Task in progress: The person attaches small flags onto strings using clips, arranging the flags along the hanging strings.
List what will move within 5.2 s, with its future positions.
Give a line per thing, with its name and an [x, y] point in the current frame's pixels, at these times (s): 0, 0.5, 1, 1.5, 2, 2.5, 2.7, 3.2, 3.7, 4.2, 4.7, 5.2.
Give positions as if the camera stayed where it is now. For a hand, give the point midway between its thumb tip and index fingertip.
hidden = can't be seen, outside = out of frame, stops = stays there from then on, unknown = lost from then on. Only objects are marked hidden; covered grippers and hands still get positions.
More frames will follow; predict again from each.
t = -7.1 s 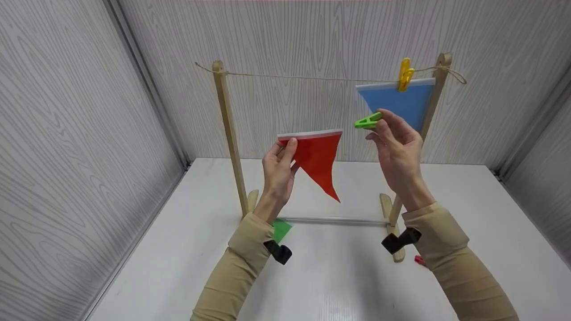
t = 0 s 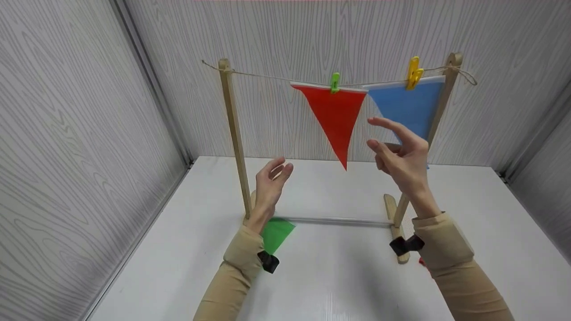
green triangular flag: [276, 234] [276, 234] [276, 234] [276, 234] [277, 231] [279, 231] [281, 233] [282, 235] [285, 239] [287, 249] stops
left hand: [285, 158] [276, 187] [273, 207] [272, 215] [271, 220] [270, 222] [273, 227] [276, 228] [280, 227] [286, 233] [295, 227] [298, 227]
right hand: [368, 127] [385, 178] [408, 212] [426, 229] [429, 243] [432, 252] [432, 256] [431, 263] stops

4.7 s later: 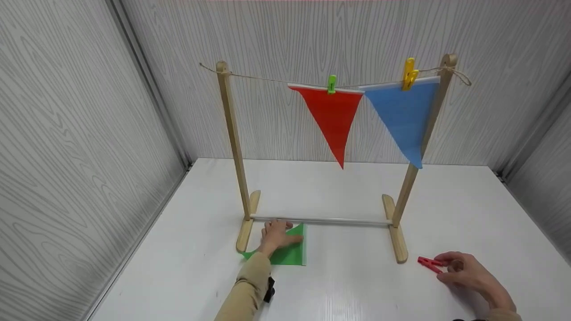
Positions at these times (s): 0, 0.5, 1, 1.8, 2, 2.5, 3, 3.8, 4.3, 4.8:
green triangular flag: [287, 251] [289, 251] [289, 252] [286, 249] [285, 247] [284, 241] [286, 235] [286, 223] [288, 216] [287, 206]
red clip: [430, 264] [430, 264] [430, 264] [430, 262] [430, 261] [430, 259] [428, 252] [420, 233] [407, 224] [387, 204]
left hand: [294, 228] [297, 227] [297, 230] [295, 227] [294, 223] [293, 216] [288, 209] [283, 195] [278, 189] [273, 181]
right hand: [431, 261] [431, 261] [432, 262] [431, 261] [431, 260] [429, 256] [427, 250] [419, 231] [407, 222] [389, 203]

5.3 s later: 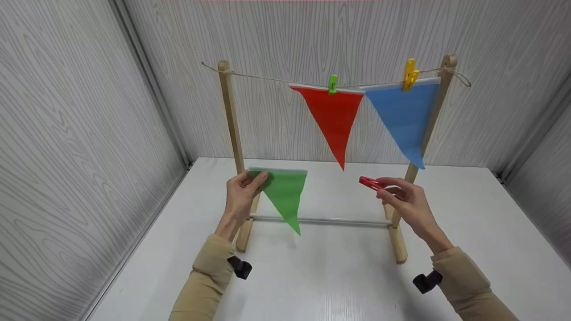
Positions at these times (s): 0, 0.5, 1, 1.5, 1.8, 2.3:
green triangular flag: [284, 192] [278, 180] [276, 170] [274, 159] [271, 153] [267, 142]
red clip: [372, 184] [366, 171] [356, 159] [339, 138] [329, 130] [317, 117]
left hand: [263, 170] [252, 159] [248, 149] [243, 137] [240, 131] [235, 120]
right hand: [374, 183] [369, 171] [359, 158] [344, 135] [334, 127] [323, 114]

